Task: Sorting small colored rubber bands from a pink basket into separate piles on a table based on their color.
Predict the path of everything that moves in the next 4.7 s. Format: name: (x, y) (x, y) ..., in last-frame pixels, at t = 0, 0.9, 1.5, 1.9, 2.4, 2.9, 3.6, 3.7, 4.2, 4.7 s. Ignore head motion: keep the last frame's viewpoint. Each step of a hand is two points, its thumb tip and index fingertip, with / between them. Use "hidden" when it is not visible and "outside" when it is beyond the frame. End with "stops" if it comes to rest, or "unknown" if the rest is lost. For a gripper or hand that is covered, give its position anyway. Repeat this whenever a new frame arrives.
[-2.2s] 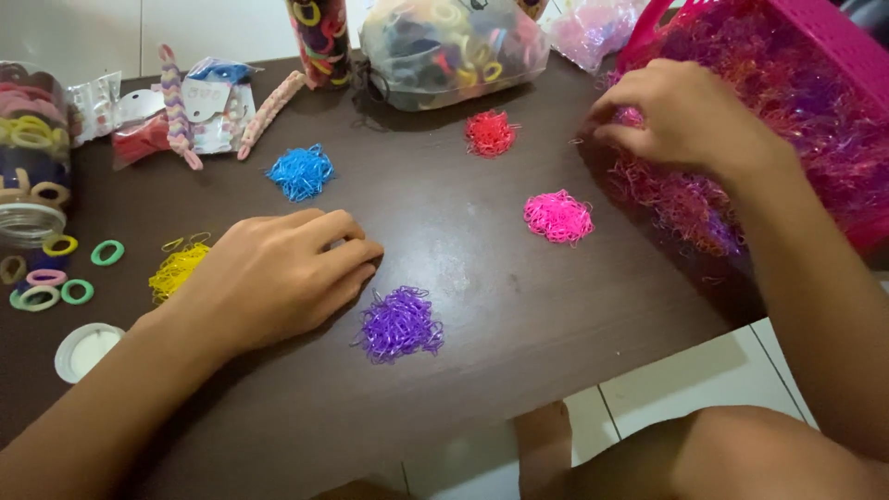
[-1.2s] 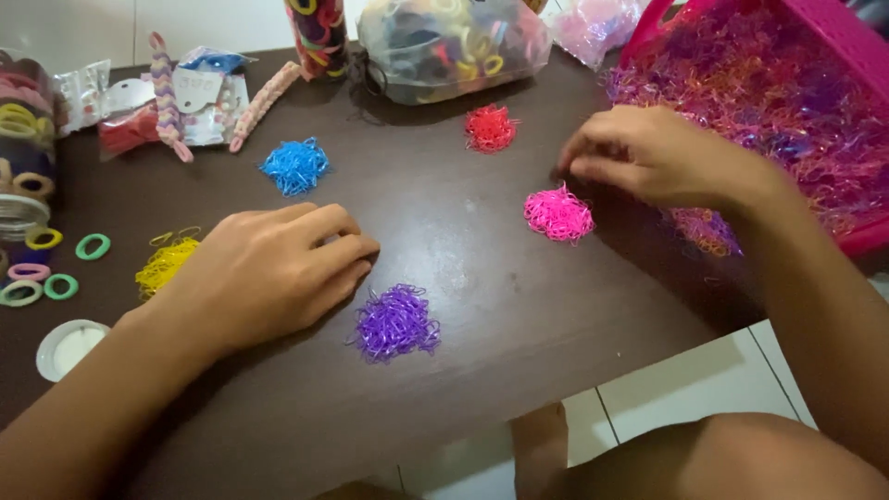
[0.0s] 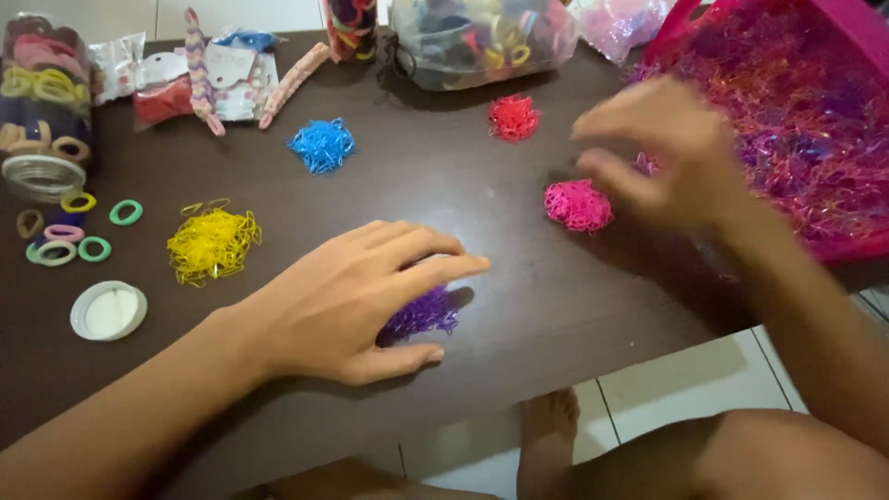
small purple rubber band: hidden hidden hidden hidden hidden (605, 128) (597, 126) (603, 125) (528, 212) (462, 266)
left hand: (430, 352)/(480, 266) (452, 338)/(461, 319) (452, 343)/(461, 321) (452, 347)/(464, 322) (451, 342)/(462, 320) (450, 345)/(459, 323) (450, 345)/(459, 324) (447, 341)/(465, 314) (420, 258)/(446, 197) (410, 249)/(438, 197)
right hand: (583, 160)/(582, 138) (664, 113)/(658, 94) (656, 107)/(665, 96) (652, 113)/(652, 96) (649, 98)/(673, 110) (623, 129)/(620, 108) (606, 128)/(611, 118) (607, 130)/(634, 124) (552, 214)/(548, 201) (480, 260)/(471, 259)

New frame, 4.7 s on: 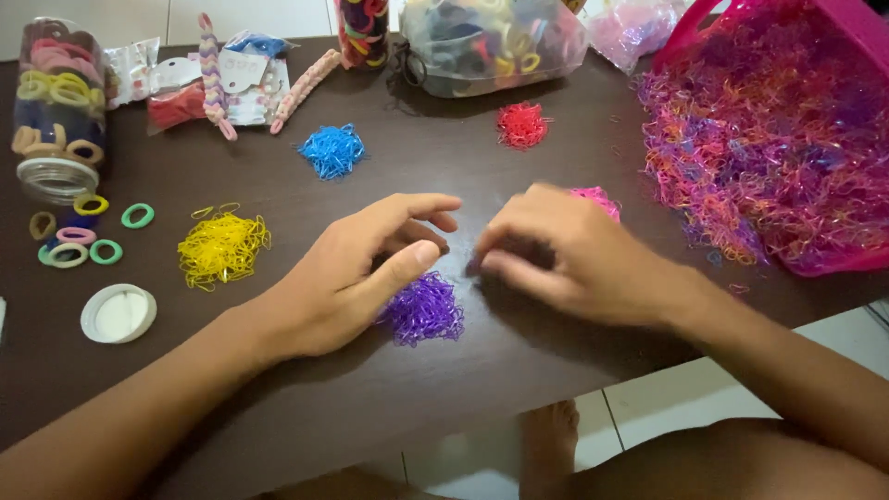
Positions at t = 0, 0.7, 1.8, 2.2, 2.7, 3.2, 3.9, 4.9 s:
small yellow rubber band: hidden hidden hidden (491, 244) (467, 271) (433, 246) (301, 170) hidden
left hand: (423, 255)/(450, 206) (452, 336)/(456, 313) (458, 337)/(460, 318) (472, 309)/(475, 259) (460, 281)/(468, 269) (424, 246)/(431, 241) (279, 176)/(282, 161) (228, 177)/(219, 170)
right hand: (491, 268)/(481, 267) (694, 146)/(672, 131) (660, 140)/(655, 129) (520, 249)/(502, 228) (466, 281)/(464, 253) (467, 262)/(457, 245) (460, 255)/(463, 252) (481, 243)/(487, 237)

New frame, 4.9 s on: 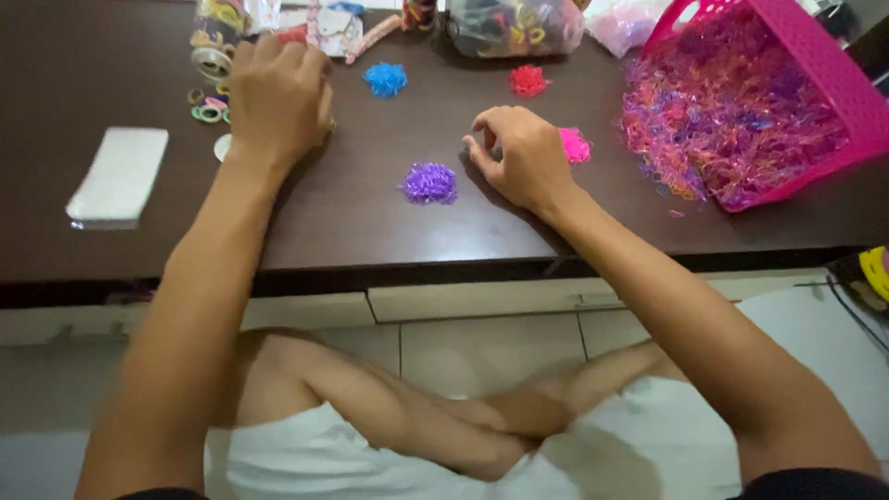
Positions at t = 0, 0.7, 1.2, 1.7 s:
left hand: (320, 71)/(317, 62) (308, 83)/(307, 79) (317, 96)/(311, 84) (328, 101)/(321, 81)
right hand: (474, 138)/(477, 131) (504, 166)/(506, 144) (499, 191)/(500, 149) (501, 183)/(503, 139)

